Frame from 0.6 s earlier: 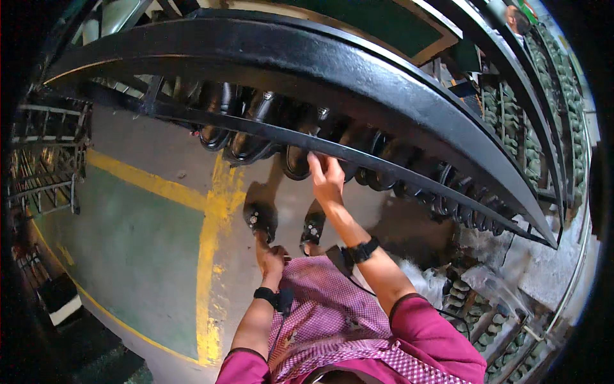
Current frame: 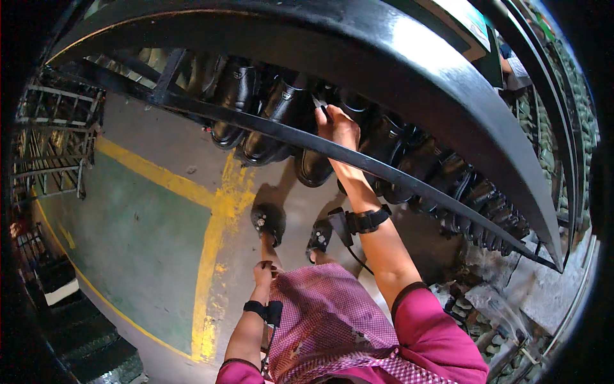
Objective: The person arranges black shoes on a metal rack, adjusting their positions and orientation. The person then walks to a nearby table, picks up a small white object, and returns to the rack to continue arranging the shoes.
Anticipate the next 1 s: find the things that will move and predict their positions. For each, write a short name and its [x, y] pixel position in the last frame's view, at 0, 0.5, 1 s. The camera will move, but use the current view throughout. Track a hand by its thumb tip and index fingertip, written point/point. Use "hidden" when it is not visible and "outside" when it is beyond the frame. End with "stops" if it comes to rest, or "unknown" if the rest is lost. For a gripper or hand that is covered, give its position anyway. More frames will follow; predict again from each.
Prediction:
small metal thread snips: [319, 105] [317, 103] [331, 163]
left hand: [270, 261]/[272, 263] [280, 252]/[283, 253] [273, 258]/[275, 258]
right hand: [319, 111]/[327, 111] [318, 110]/[325, 107] [334, 170]/[332, 168]

